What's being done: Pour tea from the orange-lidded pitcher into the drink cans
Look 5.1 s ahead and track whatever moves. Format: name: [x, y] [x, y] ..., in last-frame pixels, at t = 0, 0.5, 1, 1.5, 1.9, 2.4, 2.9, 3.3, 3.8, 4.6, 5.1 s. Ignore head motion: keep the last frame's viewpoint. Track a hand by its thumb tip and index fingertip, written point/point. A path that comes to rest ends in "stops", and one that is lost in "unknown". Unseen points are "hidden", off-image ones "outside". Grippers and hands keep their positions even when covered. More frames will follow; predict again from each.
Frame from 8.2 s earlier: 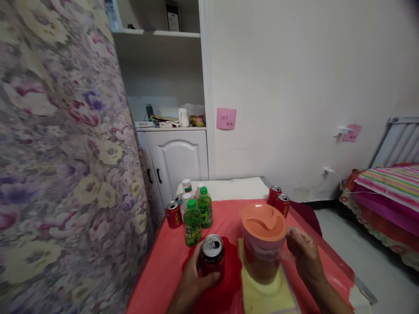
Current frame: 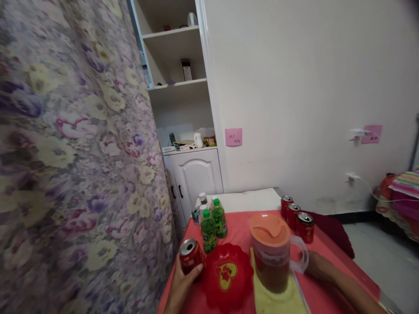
red can with yellow lettering: [192, 258] [204, 267] [222, 264] [223, 265] [221, 263] [221, 263] [222, 266] [222, 265] [222, 266] [221, 265] [218, 263]
left hand: [199, 263]/[189, 250] [215, 276]/[203, 256] [230, 274]/[217, 251] [229, 274]/[217, 254] [228, 271]/[216, 252] [225, 267]/[215, 250] [231, 275]/[219, 253] [228, 273]/[218, 251] [227, 273]/[217, 251] [224, 271]/[217, 251] [219, 267]/[214, 250]

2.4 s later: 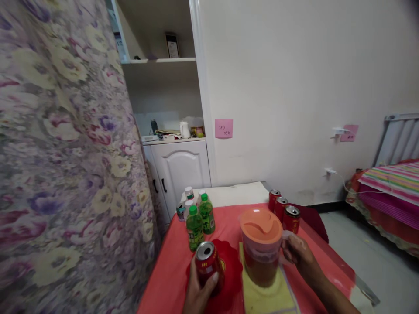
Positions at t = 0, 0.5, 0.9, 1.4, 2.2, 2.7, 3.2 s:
left hand: [212, 269]/[201, 250] [219, 278]/[206, 252] [216, 276]/[204, 251] [215, 275]/[203, 251] [212, 274]/[203, 251] [206, 270]/[200, 250] [214, 276]/[203, 252]

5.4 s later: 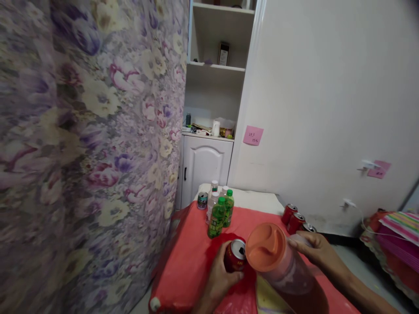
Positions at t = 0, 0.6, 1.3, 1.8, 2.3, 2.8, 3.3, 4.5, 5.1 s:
orange-lidded pitcher: [283, 266] [284, 267] [286, 266] [288, 265] [291, 263] [293, 261] stops
right hand: [288, 239]/[307, 251] [285, 237]/[302, 249] [284, 236]/[303, 247] [286, 234]/[305, 245] [290, 230]/[309, 241] [292, 229]/[309, 241] [291, 228]/[307, 240] [289, 229]/[310, 241] [289, 229]/[305, 242]

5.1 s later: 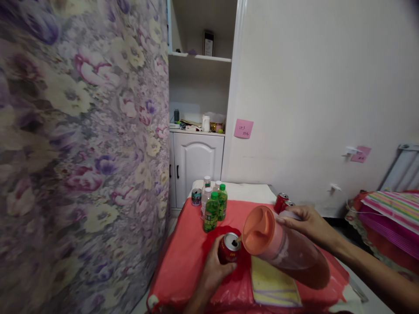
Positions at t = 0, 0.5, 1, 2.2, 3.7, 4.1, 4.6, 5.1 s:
orange-lidded pitcher: [282, 245] [282, 245] [282, 246] [273, 252] [274, 230] [273, 233] stops
left hand: [235, 267]/[230, 236] [234, 267]/[229, 236] [235, 267]/[229, 237] [236, 267]/[231, 237] [237, 252]/[225, 232] [238, 251]/[225, 232] [238, 254]/[225, 233] [241, 256]/[228, 234]
right hand: [277, 218]/[293, 228] [277, 217]/[290, 227] [277, 217]/[292, 226] [272, 223]/[290, 232] [296, 220]/[297, 232] [297, 223]/[300, 237] [299, 227]/[300, 240] [296, 227]/[298, 239]

